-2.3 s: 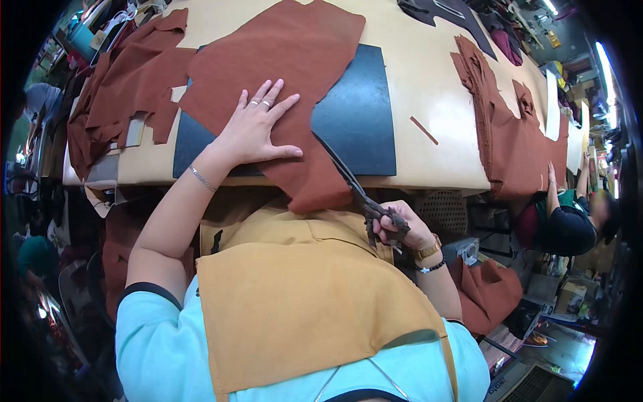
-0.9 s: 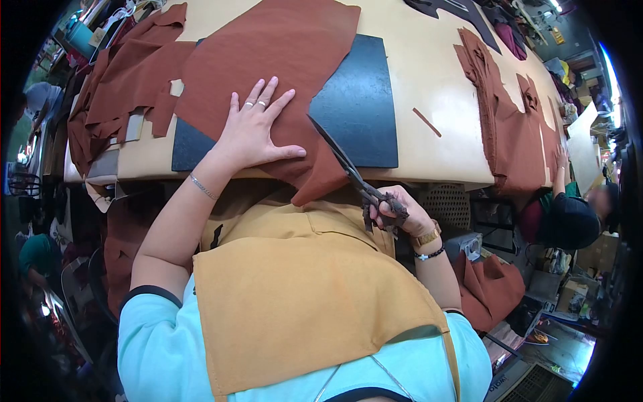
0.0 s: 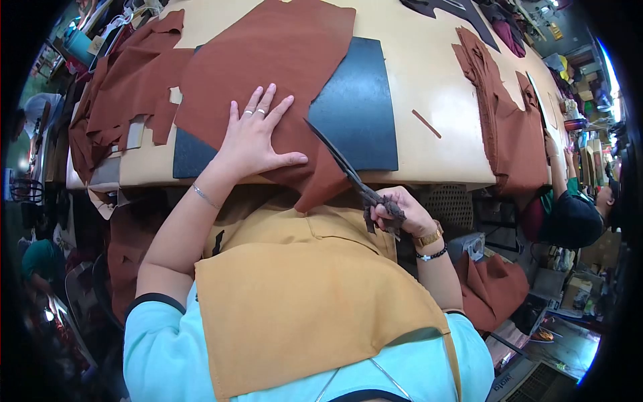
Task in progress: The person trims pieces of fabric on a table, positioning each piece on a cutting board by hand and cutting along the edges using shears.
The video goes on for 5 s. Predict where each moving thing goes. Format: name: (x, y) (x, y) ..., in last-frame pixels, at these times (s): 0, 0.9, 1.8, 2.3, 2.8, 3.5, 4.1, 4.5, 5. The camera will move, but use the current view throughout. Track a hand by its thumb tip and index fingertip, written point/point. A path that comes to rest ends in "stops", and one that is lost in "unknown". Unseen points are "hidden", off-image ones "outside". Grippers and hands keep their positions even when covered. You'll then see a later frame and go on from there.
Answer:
rust-brown fabric piece: hidden (266, 83) (250, 95) (255, 98) (253, 96) (252, 102) (254, 100) (253, 101) (261, 96)
large metal shears with wrapped handles: (356, 181) (352, 176) (351, 178) (350, 178) (347, 174) (345, 173) (347, 167) stops
right hand: (375, 210)/(376, 217) (366, 200)/(369, 211) (363, 204)/(365, 212) (359, 205)/(360, 215) (354, 200)/(350, 209) (348, 196)/(348, 207) (350, 187)/(349, 200) (352, 186)/(350, 199) (352, 182)/(349, 196)

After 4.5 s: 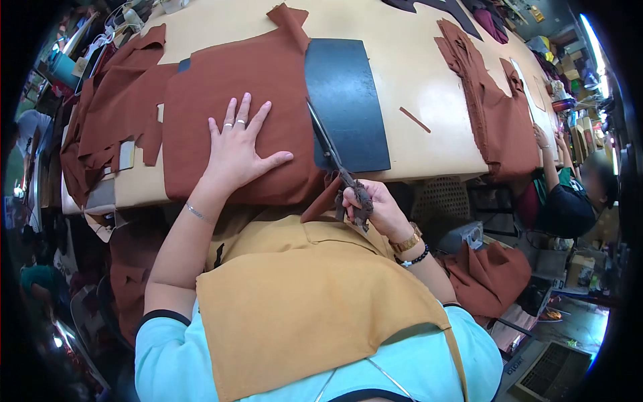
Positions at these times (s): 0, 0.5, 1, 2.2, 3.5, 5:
rust-brown fabric piece: (241, 113) (248, 107) (257, 110) (265, 123) (275, 120) hidden
left hand: (287, 158)/(266, 105) (292, 170)/(272, 113) (283, 162)/(267, 112) (284, 179)/(263, 127) (287, 154)/(271, 106) unknown

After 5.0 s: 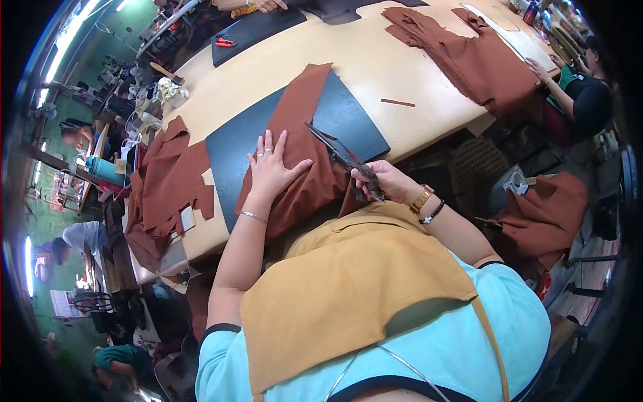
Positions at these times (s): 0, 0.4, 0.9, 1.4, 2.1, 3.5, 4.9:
rust-brown fabric piece: hidden (301, 167) (299, 164) (301, 168) hidden (306, 168) (319, 152)

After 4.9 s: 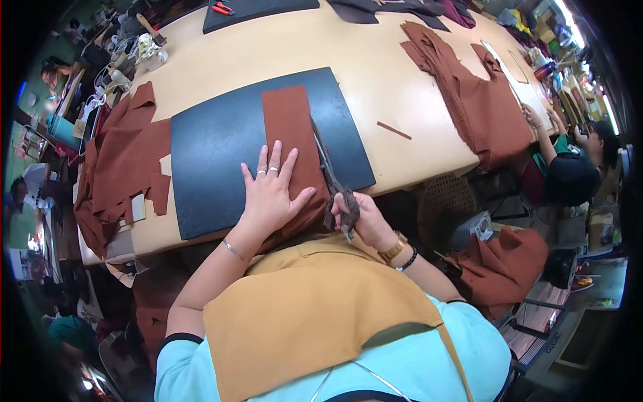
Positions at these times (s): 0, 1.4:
large metal shears with wrapped handles: (333, 181) (382, 190)
left hand: (309, 191)/(292, 151) (278, 197)/(303, 179)
right hand: (338, 195)/(336, 210) (399, 215)/(400, 219)

